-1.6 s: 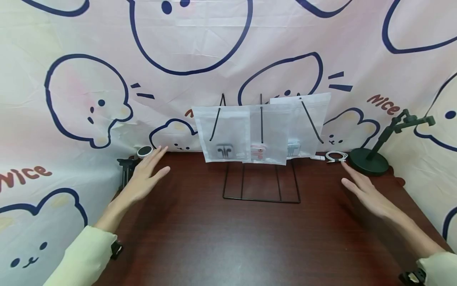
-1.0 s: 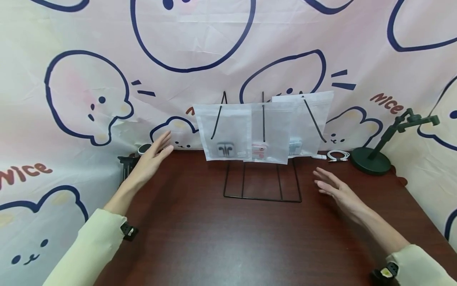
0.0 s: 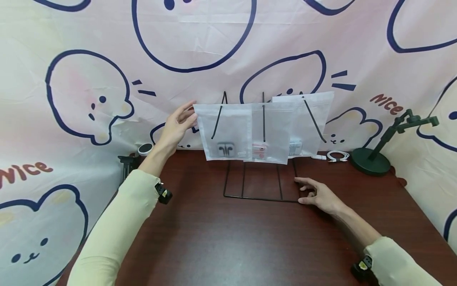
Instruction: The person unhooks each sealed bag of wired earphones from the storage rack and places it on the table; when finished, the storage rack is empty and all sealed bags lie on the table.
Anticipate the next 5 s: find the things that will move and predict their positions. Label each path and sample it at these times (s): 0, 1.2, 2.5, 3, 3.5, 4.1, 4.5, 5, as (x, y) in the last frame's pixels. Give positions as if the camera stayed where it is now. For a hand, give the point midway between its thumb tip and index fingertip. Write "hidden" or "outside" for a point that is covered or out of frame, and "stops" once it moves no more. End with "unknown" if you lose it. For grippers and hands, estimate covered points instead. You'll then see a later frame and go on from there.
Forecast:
sealed bag with white earphones: (225, 132) (220, 146) (207, 174) (193, 181) (200, 176) (206, 179) (209, 180) (218, 181)
left hand: (191, 107) (191, 120) (168, 150) (157, 157) (169, 150) (180, 153) stops

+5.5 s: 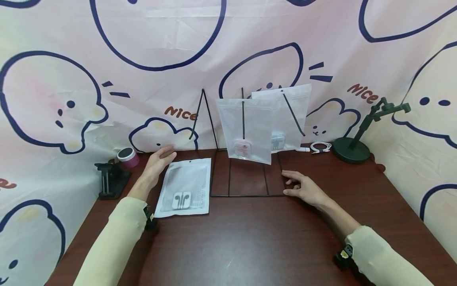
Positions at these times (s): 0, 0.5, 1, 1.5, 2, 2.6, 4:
sealed bag with pink earphones: (246, 130) (246, 130) (246, 130) (246, 130) (246, 130) (246, 129) (245, 168)
left hand: (169, 150) (181, 140) (203, 152) (214, 140) (214, 115) (220, 107) (213, 143)

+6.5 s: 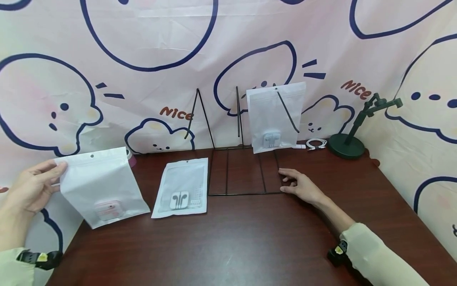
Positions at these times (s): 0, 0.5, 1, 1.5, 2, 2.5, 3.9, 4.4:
right hand: (276, 180) (275, 180) (275, 179) (275, 179) (275, 179) (275, 179) (275, 177) (294, 131)

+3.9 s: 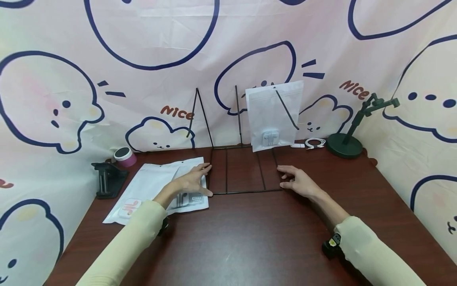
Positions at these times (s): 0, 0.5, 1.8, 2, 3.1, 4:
sealed bag with light blue earphones: (274, 116) (274, 116) (274, 116) (274, 117) (284, 135) (296, 158)
right hand: (275, 175) (293, 130) (291, 92) (291, 95) (301, 105) (317, 126)

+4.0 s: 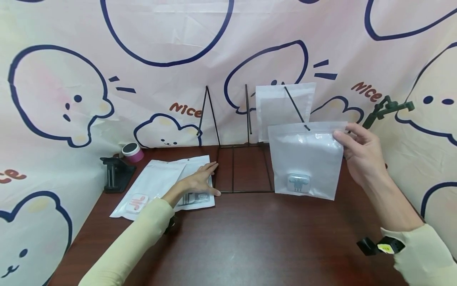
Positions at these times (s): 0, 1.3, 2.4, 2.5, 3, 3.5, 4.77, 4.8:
sealed bag with light blue earphones: (306, 160) (331, 180) (319, 182) stops
right hand: (330, 127) (347, 146) (328, 153) (327, 153) (327, 150) (330, 140) (303, 90) (303, 90)

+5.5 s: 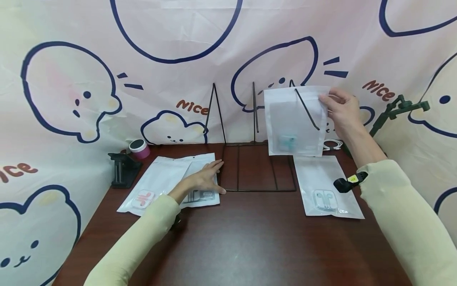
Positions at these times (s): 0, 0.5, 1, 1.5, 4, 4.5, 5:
sealed bag with mint green earphones: (296, 122) (302, 131) (311, 148) (321, 162) (386, 191) (378, 195) (378, 196)
right hand: (314, 93) (321, 105) (333, 121) (348, 133) (397, 157) (387, 159) unknown

